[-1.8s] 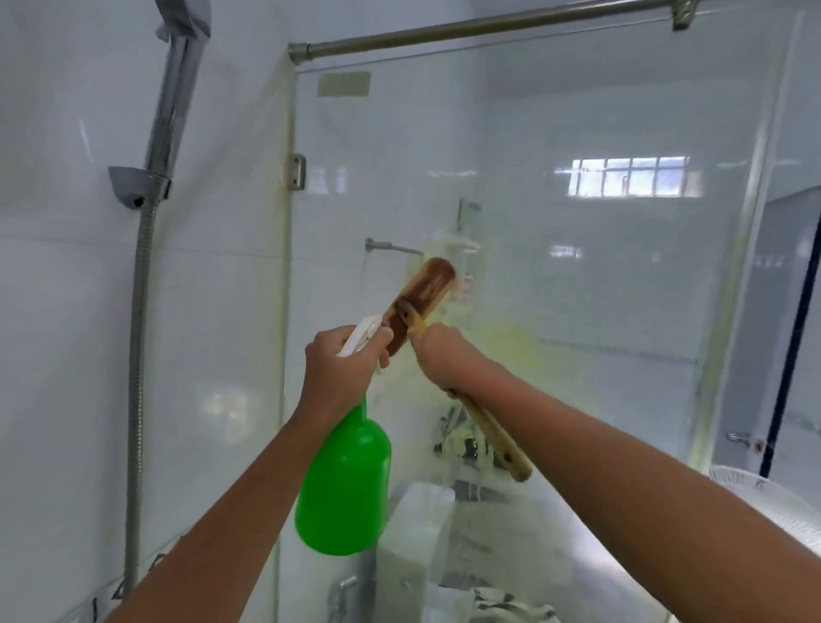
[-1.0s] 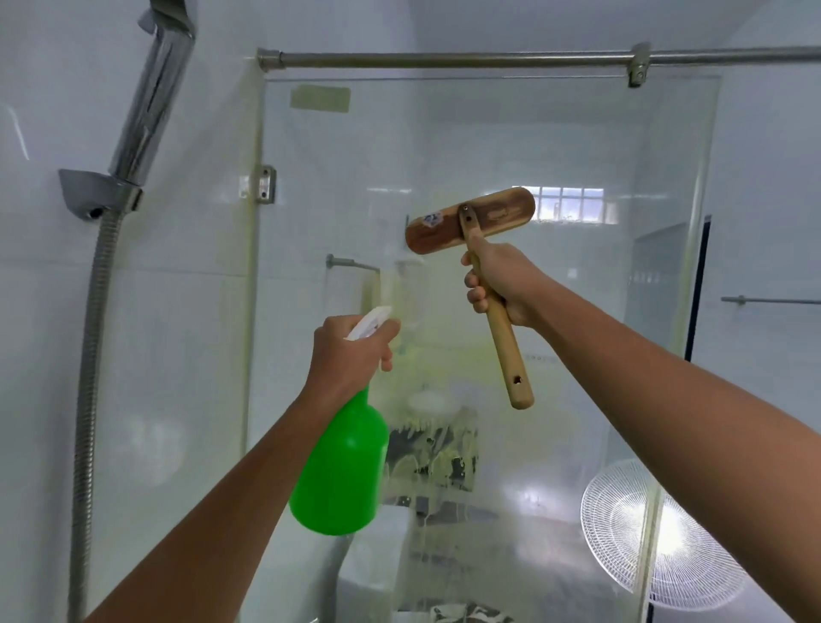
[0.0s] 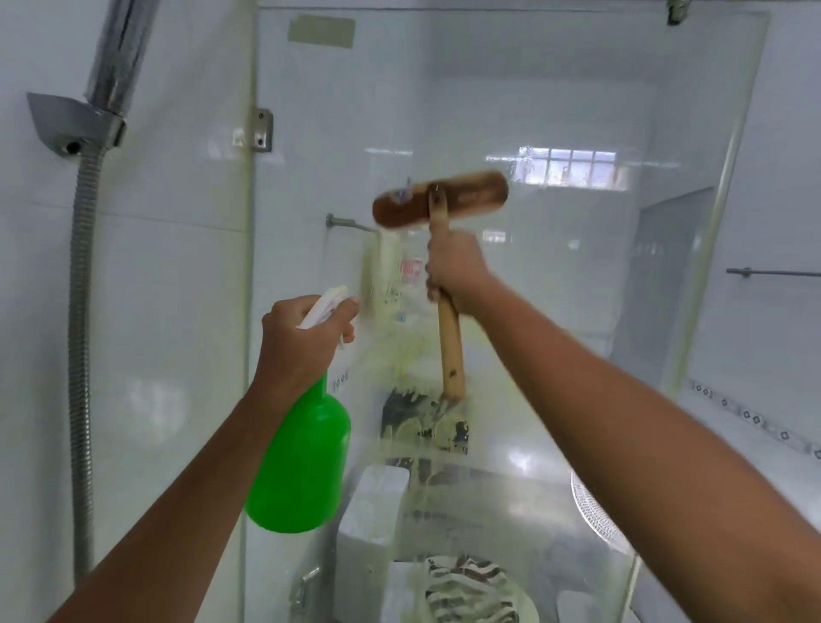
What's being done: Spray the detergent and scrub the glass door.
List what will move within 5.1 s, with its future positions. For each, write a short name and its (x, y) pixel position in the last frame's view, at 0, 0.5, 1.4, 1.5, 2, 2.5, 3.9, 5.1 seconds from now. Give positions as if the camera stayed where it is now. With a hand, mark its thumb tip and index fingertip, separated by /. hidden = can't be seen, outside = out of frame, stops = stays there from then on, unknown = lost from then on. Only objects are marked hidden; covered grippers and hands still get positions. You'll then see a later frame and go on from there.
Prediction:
green spray bottle: (303, 447) (301, 457) (363, 471) (386, 479) (420, 479) (405, 492) (438, 511) (299, 510)
wooden scrub brush with yellow bristles: (441, 231) (398, 344) (511, 208) (524, 224) (547, 262) (526, 382) (567, 407) (401, 409)
left hand: (353, 296)/(353, 327) (346, 301)/(347, 330) (429, 339)/(419, 363) (456, 352)/(445, 376) (479, 347)/(465, 371) (460, 361)/(450, 384) (486, 387)/(481, 410) (345, 369)/(340, 398)
right hand: (436, 213)/(428, 247) (389, 336)/(386, 371) (507, 184)/(500, 225) (520, 205)/(511, 245) (544, 245)/(536, 288) (520, 369)/(515, 415) (563, 393)/(554, 440) (393, 403)/(390, 449)

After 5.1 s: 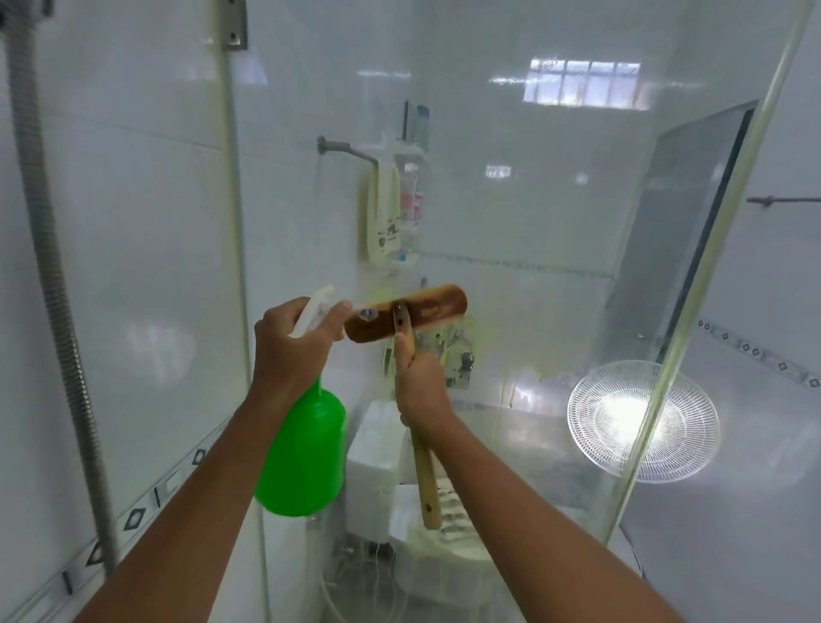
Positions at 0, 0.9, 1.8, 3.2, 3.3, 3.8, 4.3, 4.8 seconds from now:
green spray bottle: (305, 437) (307, 473) (366, 522) (315, 533) (306, 532) (312, 523) (298, 534) (341, 530)
wooden scrub brush with yellow bristles: (405, 339) (425, 230) (505, 253) (420, 469) (415, 442) (401, 440) (399, 332) (466, 369)
left hand: (345, 297)/(342, 327) (350, 335)/(349, 362) (421, 391)/(413, 416) (350, 391)/(348, 415) (341, 391)/(340, 413) (338, 389)/(339, 408) (331, 395)/(330, 410) (385, 401)/(380, 423)
right hand: (397, 333)/(395, 379) (415, 218)/(417, 262) (500, 241)/(501, 285) (413, 470)/(415, 510) (407, 444)/(407, 485) (393, 440)/(395, 479) (392, 333)/(394, 372) (459, 372)/(454, 413)

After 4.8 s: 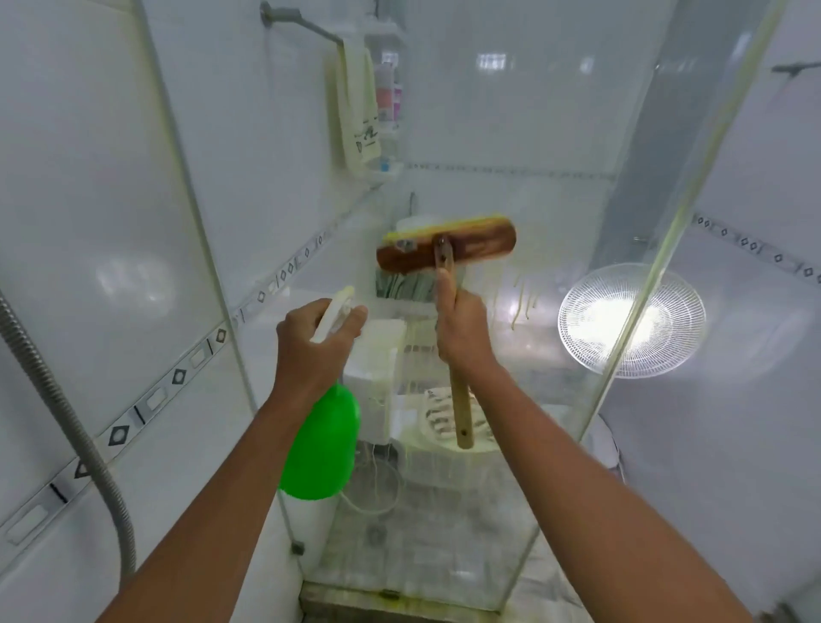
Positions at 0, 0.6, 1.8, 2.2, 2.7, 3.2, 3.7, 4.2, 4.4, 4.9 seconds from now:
green spray bottle: (323, 430) (400, 421) (378, 439) (427, 432) (441, 432) (440, 448) (402, 473) (381, 476) (384, 477) (331, 485)
wooden scrub brush with yellow bristles: (446, 270) (546, 180) (472, 403) (554, 255) (539, 332) (574, 236) (462, 427) (457, 320) (450, 417) (362, 349)
left hand: (360, 306)/(357, 329) (457, 315)/(444, 334) (417, 322)/(408, 340) (475, 322)/(461, 337) (491, 326)/(481, 345) (491, 338)/(475, 366) (431, 377)/(417, 389) (400, 379)/(394, 389) (397, 377)/(390, 394) (343, 380)/(339, 394)
right hand: (439, 274)/(435, 316) (543, 168)/(531, 224) (469, 399)/(456, 427) (548, 251)/(542, 298) (531, 333)/(525, 372) (571, 231)/(560, 281) (459, 426)/(447, 450) (454, 331)/(455, 363) (448, 420)/(444, 442) (357, 358)/(364, 389)

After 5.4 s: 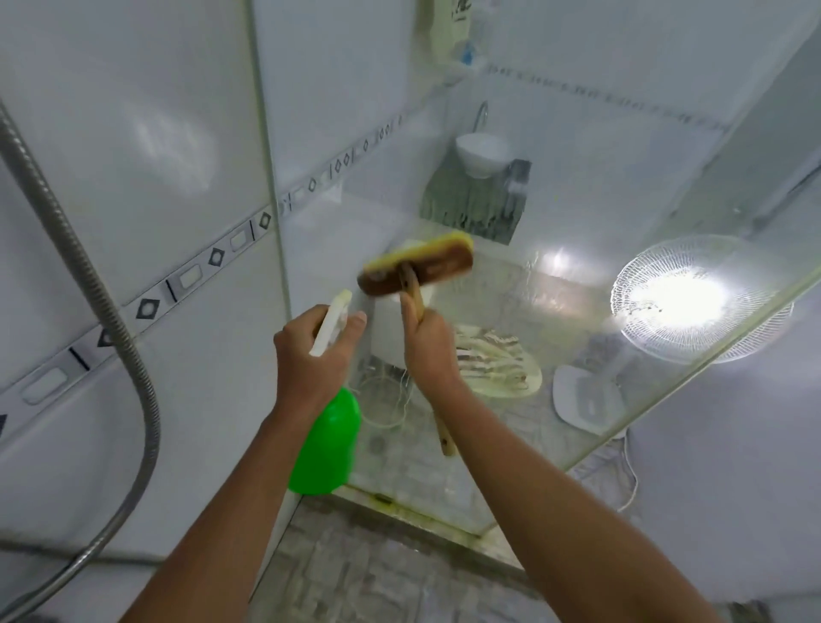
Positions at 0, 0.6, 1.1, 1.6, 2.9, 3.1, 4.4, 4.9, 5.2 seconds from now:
green spray bottle: (328, 430) (352, 427) (412, 399) (410, 395) (450, 439) (445, 443) (470, 327) (470, 303) (446, 320)
wooden scrub brush with yellow bristles: (413, 289) (470, 307) (650, 87) (491, 337) (588, 325) (538, 402) (609, 269) outside outside
left hand: (359, 310)/(352, 329) (397, 302)/(391, 320) (490, 262)/(470, 292) (472, 259)/(454, 277) (521, 321)/(500, 337) (515, 329)/(495, 342) (581, 146)/(530, 196) (597, 79)/(568, 148) (578, 111)/(545, 176)
right hand: (405, 296)/(405, 333) (460, 310)/(457, 354) (647, 69)/(616, 158) (488, 335)/(472, 369) (584, 331)/(556, 365) (535, 397)/(517, 433) (607, 257)/(586, 318) outside outside

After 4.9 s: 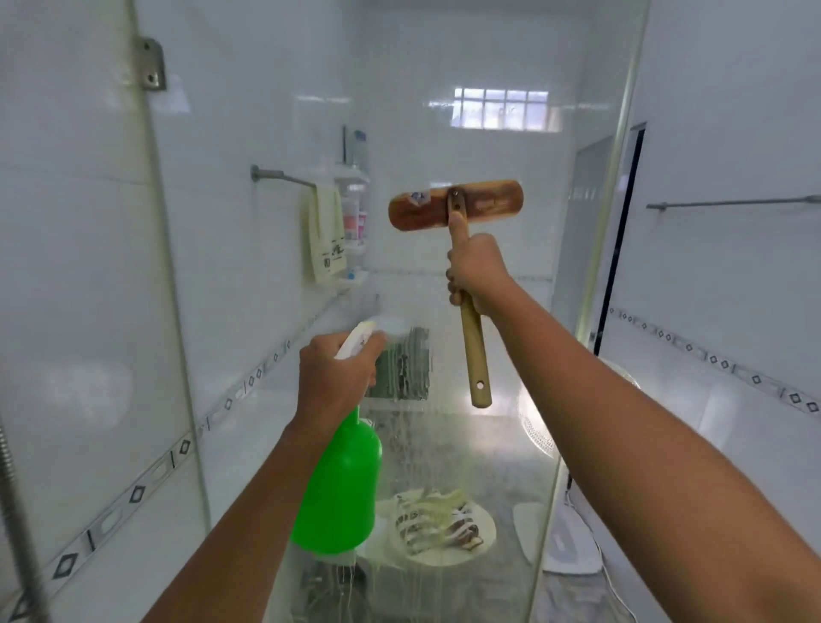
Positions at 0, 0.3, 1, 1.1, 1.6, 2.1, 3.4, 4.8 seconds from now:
green spray bottle: (340, 473) (326, 490) (324, 555) (332, 567) outside outside outside (379, 614)
wooden scrub brush with yellow bristles: (459, 231) (448, 243) (406, 366) (407, 354) (417, 531) (347, 463) (429, 488) (435, 478)
left hand: (377, 331)/(374, 365) (374, 346)/(368, 381) (354, 432)/(349, 450) (362, 451)/(356, 465) (360, 533)/(351, 554) (317, 547)/(308, 582) (360, 544)/(350, 563) (396, 520)/(390, 531)
right hand: (455, 211)/(451, 256) (444, 224)/(445, 269) (400, 371)/(396, 407) (402, 361)/(401, 394) (412, 534)/(410, 556) (344, 475)/(353, 501) (426, 497)/(419, 528) (431, 485)/(426, 517)

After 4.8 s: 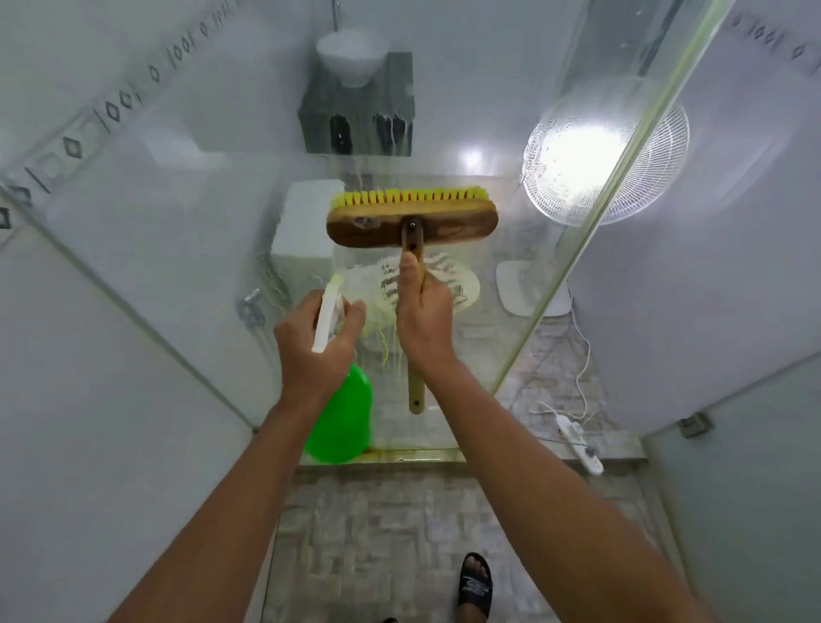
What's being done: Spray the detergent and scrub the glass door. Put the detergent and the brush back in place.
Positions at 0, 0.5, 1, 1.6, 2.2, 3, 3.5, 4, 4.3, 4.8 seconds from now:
green spray bottle: (341, 406) (336, 402) (325, 392) (271, 489) hidden hidden outside outside outside outside
wooden scrub brush with yellow bristles: (412, 247) (424, 333) (384, 203) (290, 339) hidden hidden hidden outside outside outside
left hand: (357, 303)/(350, 317) (343, 294)/(338, 308) (317, 277)/(315, 292) (198, 404)/(197, 413) unknown
right hand: (407, 258)/(399, 298) (417, 338)/(422, 371) (379, 217)/(385, 272) (285, 348)/(312, 383) unknown

